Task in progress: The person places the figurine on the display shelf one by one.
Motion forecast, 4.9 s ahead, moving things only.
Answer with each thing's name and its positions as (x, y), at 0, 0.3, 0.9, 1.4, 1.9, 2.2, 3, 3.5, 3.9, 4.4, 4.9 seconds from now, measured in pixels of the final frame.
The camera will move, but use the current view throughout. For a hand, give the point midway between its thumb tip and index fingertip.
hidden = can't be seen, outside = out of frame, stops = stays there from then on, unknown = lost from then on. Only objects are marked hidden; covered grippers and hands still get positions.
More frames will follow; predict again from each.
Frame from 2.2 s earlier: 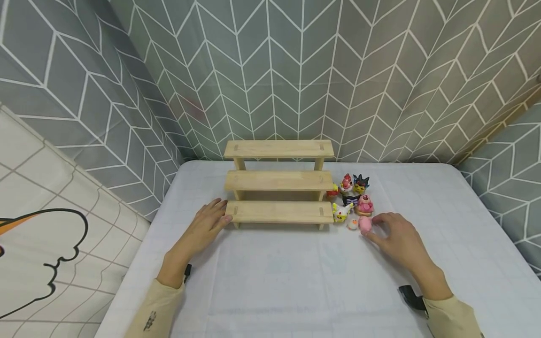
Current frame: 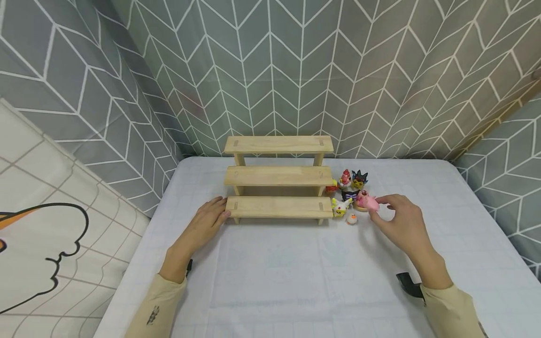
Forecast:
small light pink pig figurine: (370, 204) (363, 193) (339, 171) (314, 161) (294, 151) (279, 147) (249, 140) (245, 142) stops
right hand: (376, 208) (367, 196) (341, 173) (314, 162) (291, 154) (277, 150) (247, 142) (242, 146) (244, 146) (280, 153) (330, 173)

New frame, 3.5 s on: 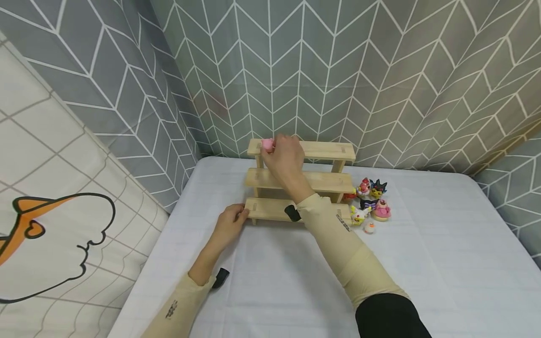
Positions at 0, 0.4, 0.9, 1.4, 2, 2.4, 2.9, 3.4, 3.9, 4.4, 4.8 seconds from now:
pink cake-shaped figurine: (382, 211) (382, 211) (382, 211) (382, 211) (382, 211) (384, 208) (385, 208) (392, 207) (401, 195) (389, 177) (367, 163)
right hand: (266, 148) (269, 149) (305, 157) (354, 179) (392, 203) (385, 207) (385, 209) (396, 206) (404, 194) (392, 175) (370, 162)

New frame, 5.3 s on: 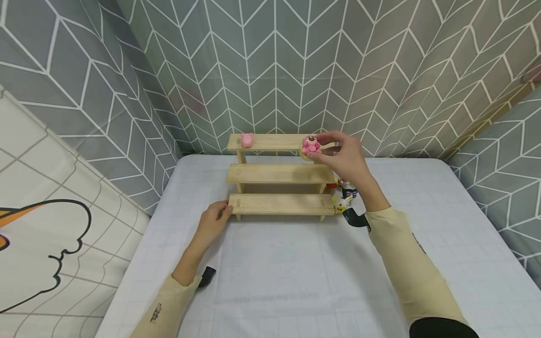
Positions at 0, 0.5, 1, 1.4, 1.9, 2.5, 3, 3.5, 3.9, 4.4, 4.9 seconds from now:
pink cake-shaped figurine: (310, 147) (284, 141) (277, 139) stops
right hand: (312, 145) (283, 140) (273, 138) (274, 136) (289, 144) (318, 172) (358, 169) (370, 171) (364, 175) stops

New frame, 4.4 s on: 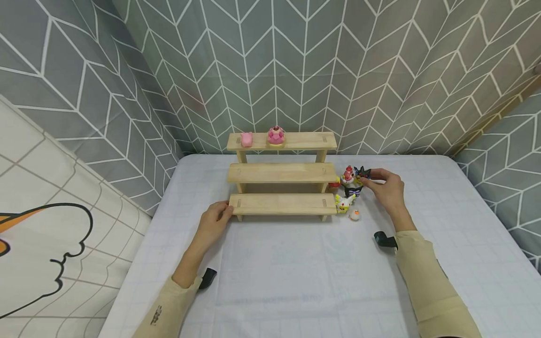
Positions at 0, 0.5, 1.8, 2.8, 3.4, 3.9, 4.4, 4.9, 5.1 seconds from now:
yellow figurine with black spiky hat: (362, 176) (364, 177) (354, 140) (313, 134) stops
right hand: (366, 175) (369, 175) (360, 138) (317, 130) (318, 128) (337, 137) (353, 163) (364, 186) (366, 196)

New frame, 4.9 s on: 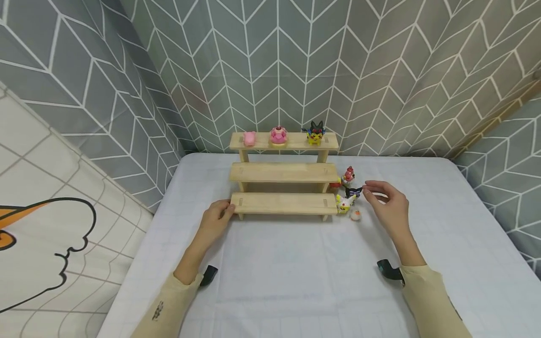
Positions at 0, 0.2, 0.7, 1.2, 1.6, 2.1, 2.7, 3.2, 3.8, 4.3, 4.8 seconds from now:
small white and orange figurine: (355, 215) (355, 215) (355, 215) (356, 215) (359, 212) (355, 199) (324, 189) (296, 182) (267, 175) (251, 171) (248, 171)
right hand: (365, 186) (367, 197) (359, 211) (358, 215) (361, 211) (357, 197) (325, 188) (295, 181) (265, 173) (247, 169) (244, 169)

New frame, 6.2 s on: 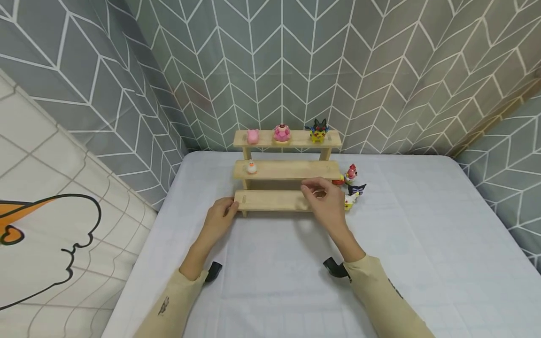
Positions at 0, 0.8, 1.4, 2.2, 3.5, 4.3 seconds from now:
black and purple Kuromi figurine: (357, 189) (357, 189) (356, 189) (357, 189) (386, 180) (363, 176)
right hand: (301, 186) (370, 178) (363, 190) (361, 193) (388, 184) (365, 178)

